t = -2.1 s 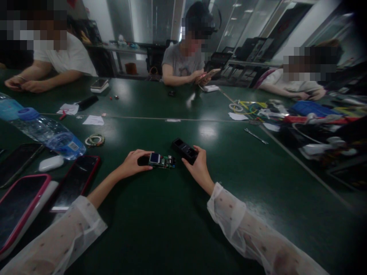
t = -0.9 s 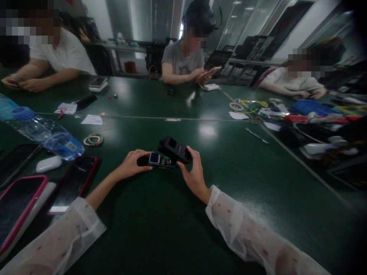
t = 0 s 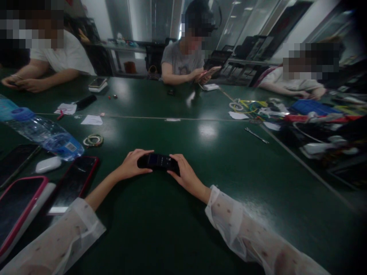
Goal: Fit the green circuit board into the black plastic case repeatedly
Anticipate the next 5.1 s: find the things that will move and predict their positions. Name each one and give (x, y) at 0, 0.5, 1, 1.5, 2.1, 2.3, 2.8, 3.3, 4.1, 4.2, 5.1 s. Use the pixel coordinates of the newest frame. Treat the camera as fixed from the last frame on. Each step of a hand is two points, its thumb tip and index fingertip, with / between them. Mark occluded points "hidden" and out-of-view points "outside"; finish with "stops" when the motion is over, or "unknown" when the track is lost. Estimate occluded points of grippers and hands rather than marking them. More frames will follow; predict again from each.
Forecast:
black plastic case: (163, 162) (163, 163) (163, 163) (162, 163) (172, 154) (181, 148) (181, 152) (182, 150) (183, 151) (184, 149) (166, 157)
right hand: (170, 172)/(169, 156) (171, 172)/(169, 156) (170, 172)/(169, 156) (170, 173)/(169, 157) (177, 165)/(184, 149) (185, 158)/(193, 146) (184, 160)/(191, 145) (185, 159)/(190, 147) (186, 159)/(191, 147) (186, 158)/(192, 147) (174, 167)/(175, 150)

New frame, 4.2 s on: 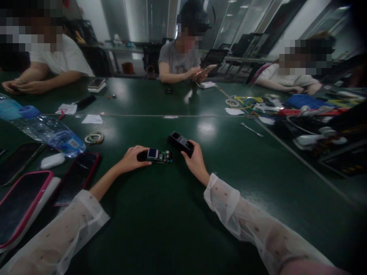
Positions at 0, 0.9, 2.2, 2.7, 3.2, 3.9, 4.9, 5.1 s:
black plastic case: (181, 144) (164, 151) (163, 156) (163, 156) (163, 156) (164, 156) (183, 143) (184, 143)
right hand: (184, 152)/(189, 141) (172, 160)/(173, 143) (171, 164)/(169, 149) (170, 165)/(168, 149) (170, 164)/(170, 149) (170, 164)/(171, 149) (185, 151)/(191, 141) (185, 151)/(192, 140)

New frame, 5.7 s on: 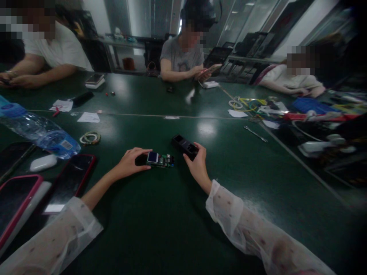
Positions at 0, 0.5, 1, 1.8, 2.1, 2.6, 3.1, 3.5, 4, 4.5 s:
green circuit board with small screen: (160, 160) (159, 159) (155, 162) (155, 161) (155, 160) (153, 162) (154, 164) (153, 163) (153, 162) (153, 160)
black plastic case: (185, 147) (177, 147) (166, 157) (165, 158) (165, 158) (161, 163) (161, 164) (161, 164) (161, 163) (162, 161)
right hand: (187, 154)/(195, 143) (181, 158)/(188, 143) (173, 166)/(174, 149) (171, 168)/(172, 151) (170, 169)/(170, 152) (170, 172)/(167, 156) (170, 172)/(167, 157) (168, 174)/(166, 157) (169, 172)/(166, 156) (170, 170)/(168, 153)

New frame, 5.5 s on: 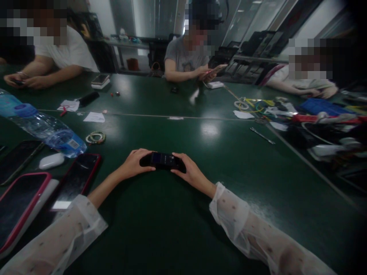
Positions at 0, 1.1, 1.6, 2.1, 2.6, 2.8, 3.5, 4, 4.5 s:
black plastic case: (166, 161) (187, 148) (186, 148) (186, 148) (175, 153) (171, 157) (164, 163) (164, 166) (164, 166)
right hand: (174, 171)/(173, 154) (188, 156)/(196, 146) (188, 156)/(195, 144) (188, 155)/(194, 145) (180, 164)/(185, 148) (178, 166)/(180, 149) (173, 172)/(171, 156) (175, 172)/(171, 158) (176, 173)/(170, 160)

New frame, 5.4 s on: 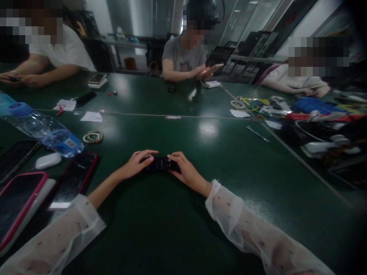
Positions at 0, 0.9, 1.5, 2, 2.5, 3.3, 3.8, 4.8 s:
green circuit board with small screen: (156, 163) (156, 160) (156, 160) (156, 159) (157, 160) (161, 160) (161, 158) (159, 154)
black plastic case: (161, 163) (162, 161) (163, 161) (163, 160) (164, 161) (186, 144) stops
left hand: (153, 158)/(157, 152) (154, 170)/(157, 152) (154, 169)/(158, 152) (154, 169)/(158, 152) (154, 171)/(157, 153) (154, 169)/(154, 155) (155, 167)/(156, 154) (151, 160)/(152, 144)
right hand: (171, 170)/(168, 156) (171, 170)/(169, 155) (171, 170)/(169, 155) (171, 170)/(170, 154) (171, 170)/(170, 154) (187, 152)/(195, 143) (187, 152)/(196, 142) (187, 153)/(193, 142)

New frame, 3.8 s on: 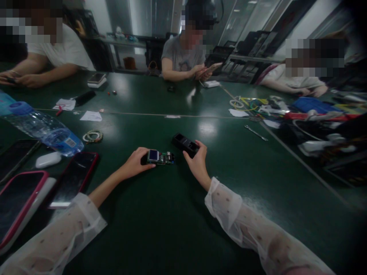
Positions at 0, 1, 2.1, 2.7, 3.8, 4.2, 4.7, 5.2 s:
black plastic case: (186, 145) (183, 145) (166, 152) (163, 151) (161, 155) (162, 159) stops
left hand: (155, 166)/(156, 153) (150, 159)/(152, 143) (153, 161)/(153, 144) (154, 164)/(151, 140) (154, 164)/(152, 142) (152, 158)/(155, 146) (156, 168)/(156, 147) (156, 167)/(156, 148)
right hand: (186, 151)/(196, 141) (186, 152)/(192, 142) (174, 161)/(175, 146) (173, 161)/(172, 144) (170, 166)/(170, 150) (171, 167)/(169, 154) stops

